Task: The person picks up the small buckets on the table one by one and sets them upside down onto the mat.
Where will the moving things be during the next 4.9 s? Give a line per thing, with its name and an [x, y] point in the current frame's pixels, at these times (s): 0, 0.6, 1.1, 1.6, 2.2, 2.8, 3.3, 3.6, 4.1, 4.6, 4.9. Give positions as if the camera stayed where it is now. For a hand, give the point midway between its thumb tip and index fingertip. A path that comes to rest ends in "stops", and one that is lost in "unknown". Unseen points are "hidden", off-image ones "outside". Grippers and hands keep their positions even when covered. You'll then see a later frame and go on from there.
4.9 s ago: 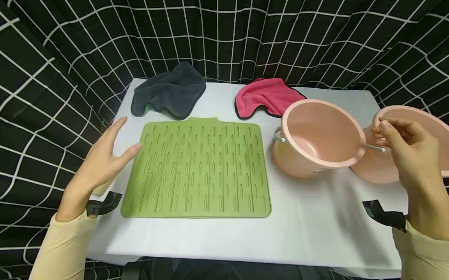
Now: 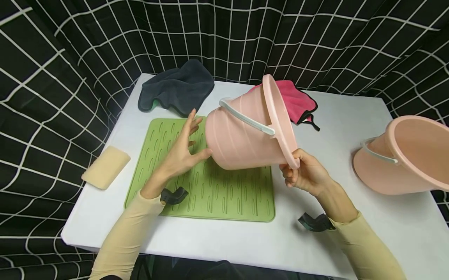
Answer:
small pink plastic bucket: [251, 129] [239, 130] [237, 129] [229, 123] [206, 122] [178, 127] [164, 131] [158, 134] [151, 136] [152, 145] [155, 145]
left hand: [207, 127] [204, 135] [204, 133] [197, 126] [179, 123] [151, 123] [140, 126] [136, 126] [134, 126] [141, 133] [147, 131]
right hand: [291, 161] [280, 157] [278, 158] [272, 156] [294, 147] [308, 144] [321, 144] [320, 150] [316, 155] stops

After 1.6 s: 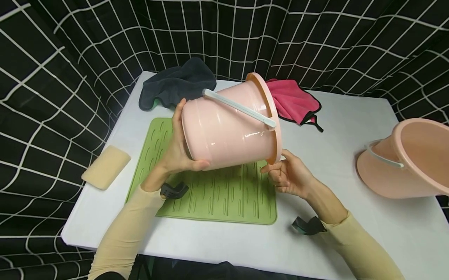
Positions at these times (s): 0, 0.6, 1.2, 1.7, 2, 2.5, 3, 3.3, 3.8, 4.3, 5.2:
small pink plastic bucket: [232, 124] [208, 123] [180, 127] [166, 132] [159, 135] [152, 137] [153, 146] [157, 146] [163, 145] [168, 145] [171, 146]
left hand: [199, 128] [181, 124] [152, 124] [141, 127] [137, 127] [135, 127] [142, 134] [148, 132] [163, 128] [178, 126] [185, 130]
right hand: [275, 159] [298, 150] [313, 146] [325, 147] [324, 153] [320, 158] [320, 158] [319, 158] [320, 159] [320, 159] [314, 159]

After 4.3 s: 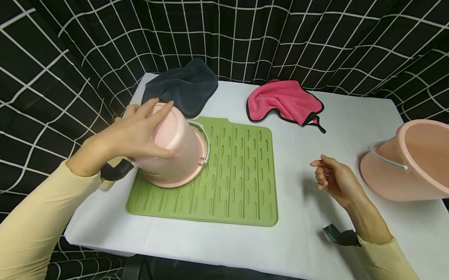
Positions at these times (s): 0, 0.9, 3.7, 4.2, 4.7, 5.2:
small pink plastic bucket: [414, 160] [414, 160] hidden hidden [389, 144] [347, 135]
left hand: [179, 128] [186, 131] [142, 136] [141, 135] [144, 138] [152, 141]

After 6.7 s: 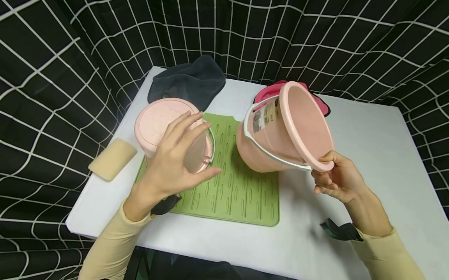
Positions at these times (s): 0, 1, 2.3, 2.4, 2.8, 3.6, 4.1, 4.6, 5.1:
small pink plastic bucket: [284, 129] [275, 133] [279, 136] [280, 134] [274, 129] [267, 133] [263, 140] [259, 149] [253, 155]
left hand: [220, 147] [239, 148] [246, 164] [247, 162] [243, 153] [248, 144] [252, 147] [259, 152] [259, 156]
right hand: [326, 167] [325, 164] [320, 174] [319, 173] [313, 156] [332, 151] [342, 152] stops

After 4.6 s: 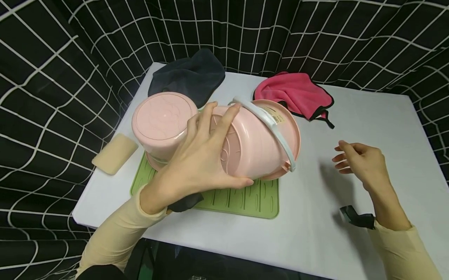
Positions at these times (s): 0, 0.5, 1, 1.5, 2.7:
left hand: [250, 144] [251, 148] [255, 138] [271, 125] [279, 116]

